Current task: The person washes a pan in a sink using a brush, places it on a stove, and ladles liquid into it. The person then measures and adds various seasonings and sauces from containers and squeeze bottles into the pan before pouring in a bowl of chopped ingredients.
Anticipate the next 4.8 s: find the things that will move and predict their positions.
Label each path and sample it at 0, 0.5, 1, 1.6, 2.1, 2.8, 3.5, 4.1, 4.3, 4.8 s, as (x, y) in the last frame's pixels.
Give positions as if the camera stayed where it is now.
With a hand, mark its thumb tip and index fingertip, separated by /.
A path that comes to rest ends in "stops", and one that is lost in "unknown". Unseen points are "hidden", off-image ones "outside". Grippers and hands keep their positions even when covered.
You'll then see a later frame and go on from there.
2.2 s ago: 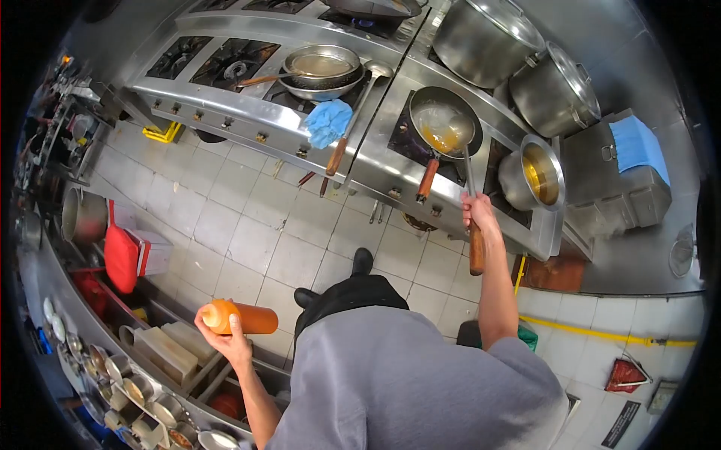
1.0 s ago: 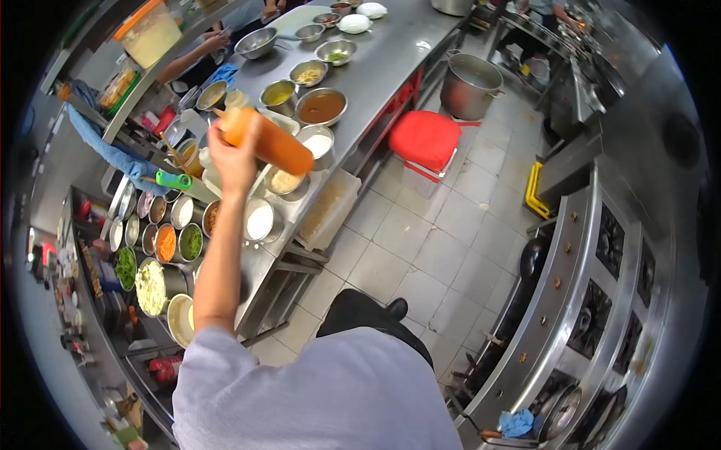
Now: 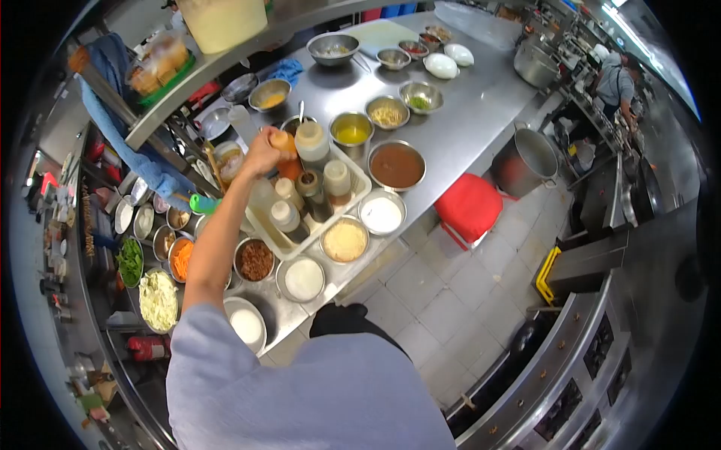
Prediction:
steel ladle with wooden handle: hidden hidden hidden (568, 395) (544, 386) (510, 397) outside outside outside outside
plastic tub with orange lid: (223, 19) (223, 19) outside outside outside outside outside hidden hidden hidden
seasoning shaker with black top: hidden hidden hidden (192, 15) (192, 15) (196, 8) (578, 329) outside outside outside
left hand: (295, 154)/(282, 134) (303, 120)/(289, 107) unknown

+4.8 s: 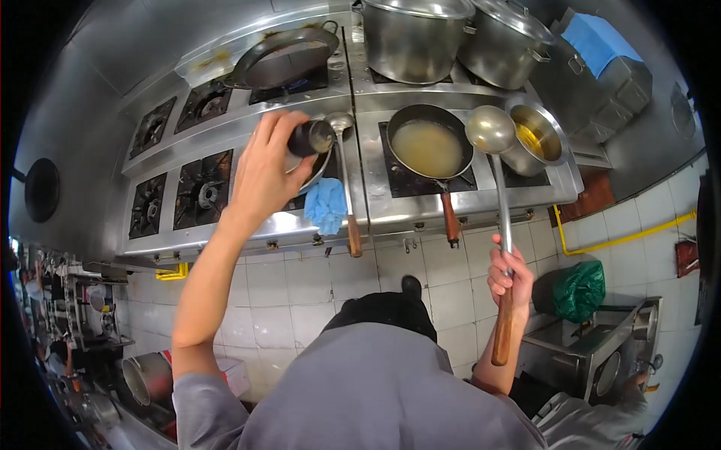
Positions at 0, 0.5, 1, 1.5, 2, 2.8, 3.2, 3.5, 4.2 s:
steel ladle with wooden handle: (505, 225) (510, 199) (507, 193) (507, 189) (499, 189) (484, 190) (496, 187) (492, 187) (483, 179)
seasoning shaker with black top: (311, 138) (419, 107) (430, 109) (428, 114) (426, 119) (426, 110) (436, 89) (423, 118) (413, 114)
left hand: (308, 155)/(305, 113) (429, 108)/(440, 100) (440, 114)/(450, 104) (432, 121)/(438, 111) (432, 122)/(438, 110) (441, 114)/(446, 103) (448, 97)/(456, 84) (435, 128)/(440, 117) (421, 122)/(420, 102)
right hand: (507, 249)/(496, 233) (513, 215)/(505, 208) (513, 211)/(506, 202) (511, 207)/(506, 198) (503, 208)/(500, 200) (489, 202)/(483, 198) (499, 205)/(496, 199) (495, 206)/(495, 199) (486, 195)/(487, 189)

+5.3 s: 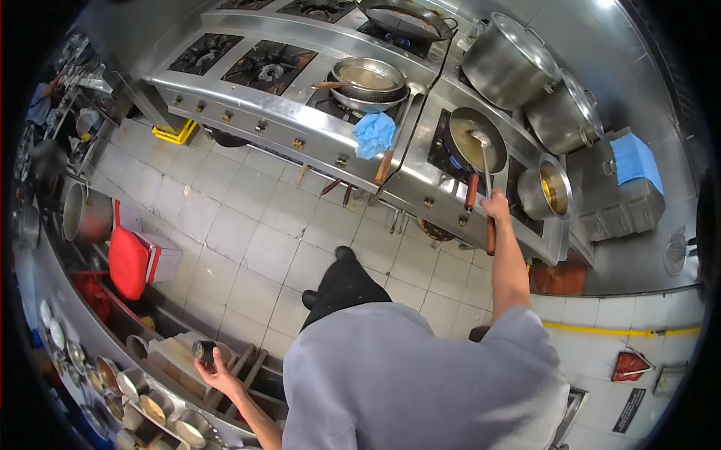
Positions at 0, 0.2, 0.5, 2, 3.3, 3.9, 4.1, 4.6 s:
seasoning shaker with black top: (205, 353) (201, 363) (185, 360) hidden hidden hidden hidden hidden
dark sauce squeeze bottle: hidden hidden hidden (116, 442) hidden (288, 201) (332, 166) (412, 133)
left hand: (213, 347)/(204, 345) (206, 355)/(196, 355) (187, 356)/(173, 361) unknown
right hand: (482, 198)/(493, 190) (488, 175)/(502, 163) (316, 222)/(314, 215) (237, 246)/(238, 247) unknown

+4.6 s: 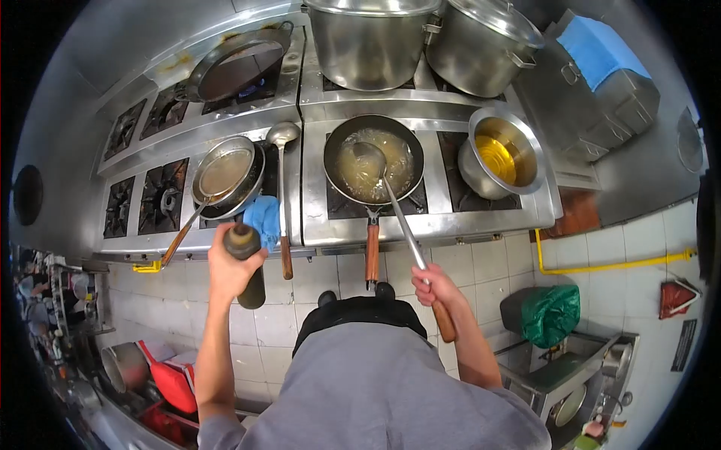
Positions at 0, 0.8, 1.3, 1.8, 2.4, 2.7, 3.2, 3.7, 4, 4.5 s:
steel ladle with wooden handle: (407, 232) (448, 232) (456, 228) (444, 213) (417, 227) (415, 242) (428, 234) (420, 235) (428, 241) (440, 238)
dark sauce squeeze bottle: (246, 265) (321, 230) (323, 241) (333, 245) (299, 372) (289, 394) (284, 393) (296, 390) (302, 370) (309, 275)
left hand: (261, 248)/(238, 225) (359, 210)/(329, 185) (356, 219)/(325, 199) (355, 224)/(324, 205) (303, 355)/(273, 350) (292, 377)/(266, 373) (290, 378)/(264, 372) (301, 373)/(272, 367) (306, 350)/(280, 343) (337, 248)/(309, 228)
right hand: (417, 264)/(417, 272) (463, 260)/(449, 257) (471, 249)/(457, 248) (461, 239)/(448, 239) (429, 241)/(420, 241) (434, 252)/(423, 252) (431, 253)/(426, 248) (419, 246)/(414, 243) (436, 251)/(427, 250) (444, 279)/(443, 268)

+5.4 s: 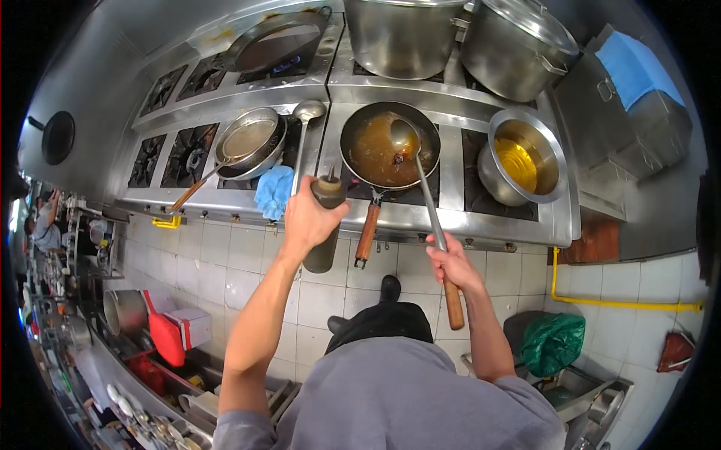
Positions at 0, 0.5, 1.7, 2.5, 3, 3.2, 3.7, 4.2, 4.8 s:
steel ladle with wooden handle: (431, 214) (413, 221) (388, 208) stops
dark sauce squeeze bottle: (323, 223) (284, 333) (230, 381) (184, 407) outside outside outside stops
left hand: (345, 204)/(318, 182) (295, 319)/(272, 307) (232, 371)/(216, 365) (176, 397)/(175, 404) outside outside outside (140, 441)/(143, 441) (165, 433)/(168, 435)
right hand: (431, 244)/(429, 239) (424, 236)/(414, 233) (401, 229)/(424, 210) (226, 345)/(235, 335) (200, 296)/(203, 293) (192, 299)/(195, 296) (208, 322)/(209, 321) (173, 329)/(175, 327) (231, 331)/(234, 331)

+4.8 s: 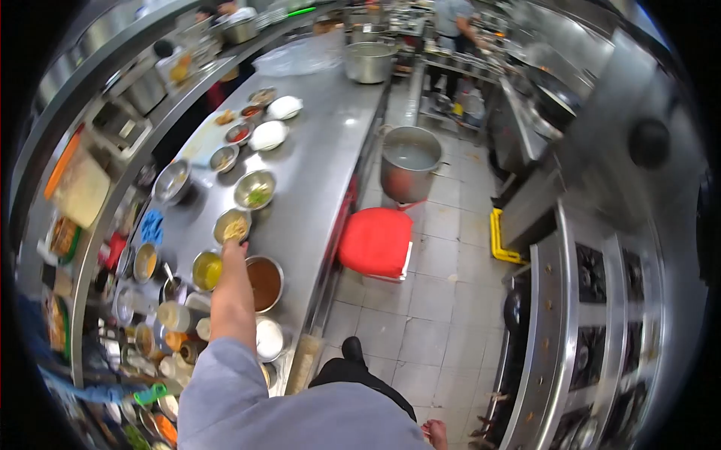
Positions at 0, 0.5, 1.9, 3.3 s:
steel bowl of chopped ingredients: (233, 226) hidden outside hidden
left hand: (230, 230)/(228, 230) (271, 227)/(270, 220) outside unknown
right hand: (429, 418)/(427, 418) outside unknown

